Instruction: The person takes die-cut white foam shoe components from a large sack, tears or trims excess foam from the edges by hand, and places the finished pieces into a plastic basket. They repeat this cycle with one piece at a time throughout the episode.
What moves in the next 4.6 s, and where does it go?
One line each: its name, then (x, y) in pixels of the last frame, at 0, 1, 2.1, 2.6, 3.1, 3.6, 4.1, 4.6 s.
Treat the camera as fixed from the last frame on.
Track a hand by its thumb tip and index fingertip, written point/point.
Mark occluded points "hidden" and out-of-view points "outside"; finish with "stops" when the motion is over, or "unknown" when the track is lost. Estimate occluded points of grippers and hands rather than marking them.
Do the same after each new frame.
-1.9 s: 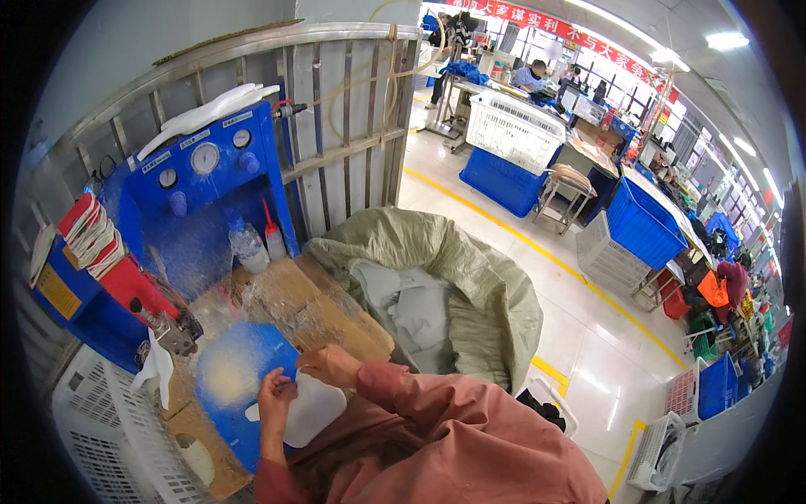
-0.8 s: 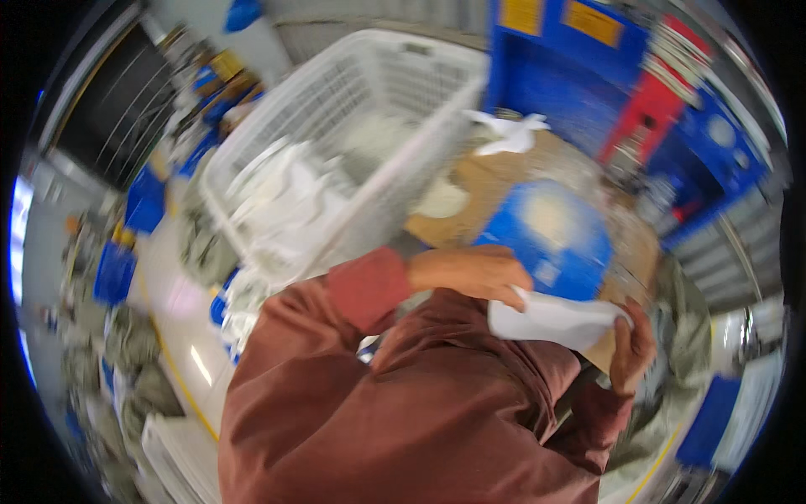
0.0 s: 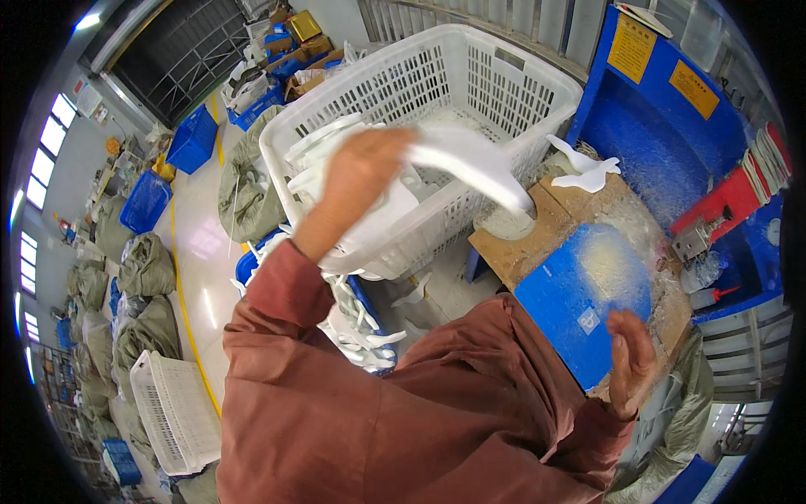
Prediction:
white foam panel with padded strip: (463, 161) hidden hidden hidden (389, 203) stops
wide white foam panel: hidden hidden hidden (615, 457) (578, 346) (585, 292) (585, 255) (619, 265)
left hand: (400, 157)/(413, 137) (470, 148)/(486, 134) (566, 375)/(576, 370) (603, 380)/(591, 375) (566, 318)/(575, 301) (562, 258)/(564, 254) (551, 223)/(559, 210) (592, 227)/(598, 221)
right hand: (615, 338)/(622, 316) (545, 468)/(549, 467) (539, 438)/(543, 438) (610, 499)/(611, 483) (605, 383)/(635, 363) (633, 299)/(629, 291) (632, 267)/(625, 262) (658, 287)/(654, 275)

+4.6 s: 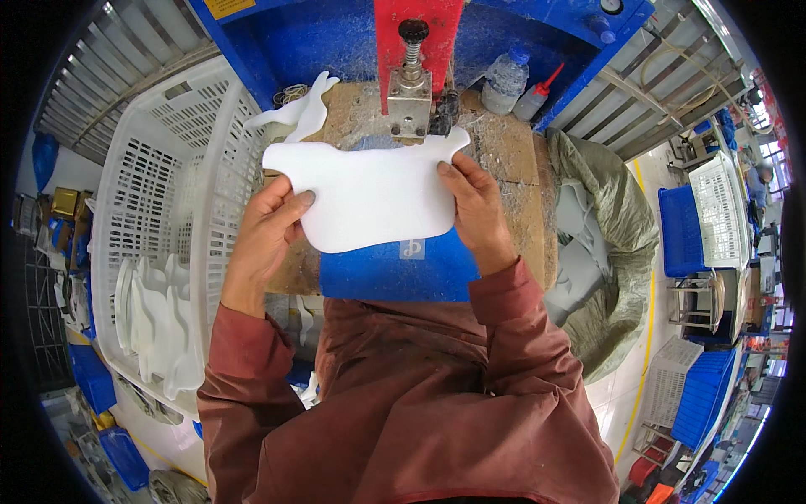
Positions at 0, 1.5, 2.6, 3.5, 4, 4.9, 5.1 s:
wide white foam panel: (374, 194) (446, 203) (452, 244) (431, 272) (427, 257) (416, 279) (417, 281)
narrow white foam strip: (311, 113) (311, 113) (311, 113) (318, 119) (384, 283) (424, 252) (421, 252)
left hand: (309, 196)/(317, 176) (385, 194)/(387, 167) (365, 223)/(371, 205) (277, 151)/(275, 145) (339, 288)/(348, 271) (365, 252)/(362, 242) (364, 251)/(361, 240)
right hand: (444, 166)/(431, 155) (518, 189)/(510, 178) (518, 234)/(507, 224) (496, 269)/(496, 260) (406, 310)/(387, 271) (421, 280)/(406, 254) (414, 277)/(402, 253)

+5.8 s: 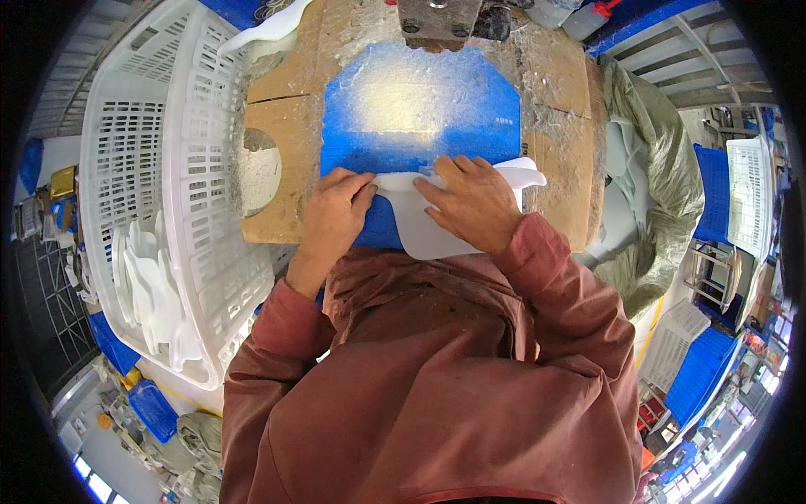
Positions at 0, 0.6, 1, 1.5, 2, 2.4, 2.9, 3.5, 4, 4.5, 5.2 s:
wide white foam panel: (443, 220) (442, 218) (458, 222) (455, 223) (460, 217) (456, 214) (458, 215) (445, 213) (444, 200) (460, 195) (454, 240)
narrow white foam strip: (447, 186) (461, 194) (473, 197) (464, 194) (474, 187) (493, 179) (496, 175) (502, 177) (497, 175) (483, 197) (455, 238)
left hand: (372, 186)/(368, 179) (406, 178)/(406, 162) (417, 197)/(418, 179) (418, 198)/(418, 182) (463, 188)/(464, 168) (482, 190)/(475, 179) (483, 190)/(474, 184) (467, 184)/(461, 176) (467, 178)/(459, 171) (478, 181)/(477, 167) (451, 262)/(440, 232)
right hand: (434, 208)/(426, 186) (450, 212)/(444, 186) (516, 184)/(515, 169) (505, 173)/(504, 163) (509, 173)/(522, 158) (531, 181)/(530, 175) (532, 168)/(534, 167) (509, 165)/(514, 166) (503, 149)/(503, 159) (540, 161)/(520, 157) (520, 213)/(514, 192)

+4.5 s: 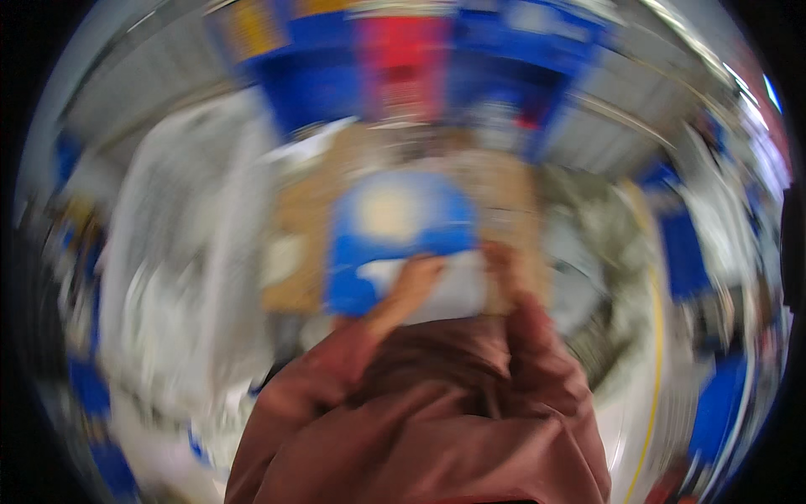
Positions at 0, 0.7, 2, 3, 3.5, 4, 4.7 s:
wide white foam panel: (435, 287) (391, 321) hidden hidden hidden hidden hidden
narrow white foam strip: (440, 267) (426, 284) hidden hidden hidden hidden hidden
left hand: (444, 267)/(443, 258) (419, 303)/(412, 287) unknown
right hand: (494, 252)/(479, 252) (466, 267)/(461, 255) (550, 324)/(546, 314) (614, 169)/(603, 171) (602, 181)/(604, 173) (596, 205)/(601, 203) (596, 219)/(595, 216)

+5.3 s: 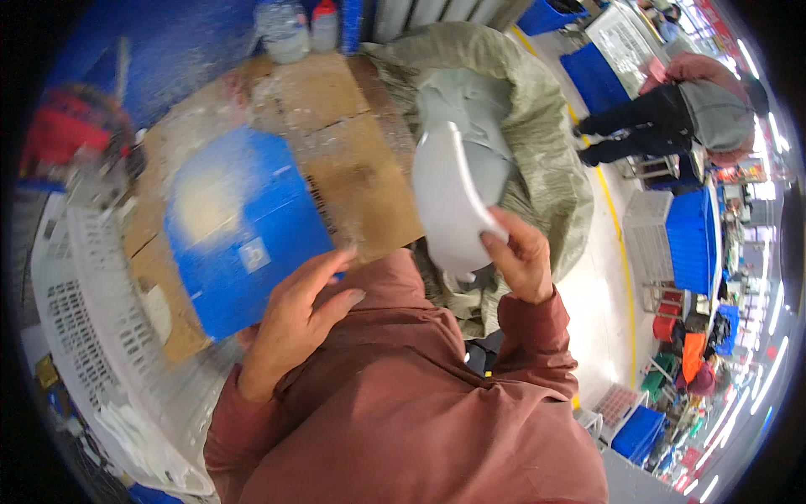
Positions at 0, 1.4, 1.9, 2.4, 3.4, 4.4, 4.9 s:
wide white foam panel: (451, 202) (271, 309) (251, 277) (182, 281) (190, 229) (212, 197) (251, 190)
left hand: (354, 294)/(347, 244) (238, 323)/(238, 309) (177, 338)/(191, 298) (145, 331)/(140, 307) (133, 278)/(136, 259) (146, 243)/(147, 218) (170, 231)/(170, 198)
right hand: (486, 239)/(479, 210) (286, 298)/(278, 276) (260, 244)/(245, 220) (187, 224)/(181, 200) (214, 166)/(208, 155) (241, 138)/(233, 133) (293, 140)/(283, 132)

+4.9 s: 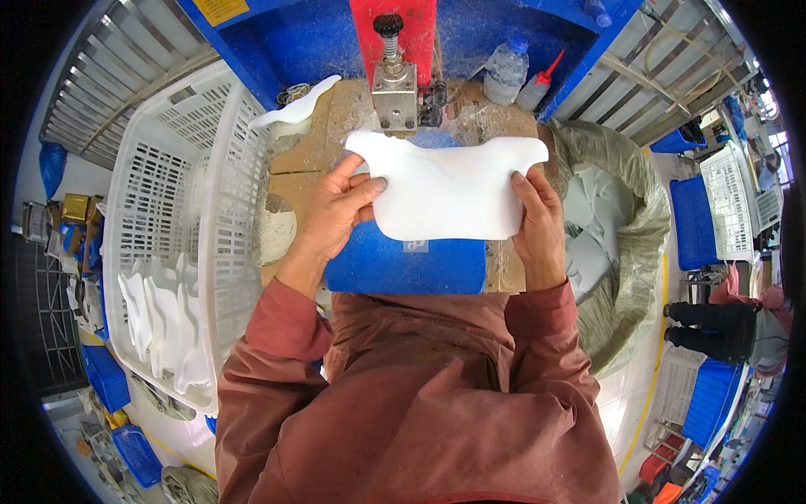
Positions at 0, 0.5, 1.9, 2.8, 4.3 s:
wide white foam panel: (447, 189) (480, 205) (444, 267) (436, 253) (429, 277)
narrow white foam strip: (296, 108) (296, 108) (303, 107) (405, 289) (426, 233)
left hand: (382, 180)/(385, 153) (420, 191)/(424, 170) (286, 124)/(285, 117) (391, 297)/(409, 262) (372, 241)/(370, 231)
right hand: (517, 177)/(509, 166) (545, 197)/(542, 183) (512, 273)/(511, 260) (426, 310)/(410, 272) (432, 269)/(423, 241)

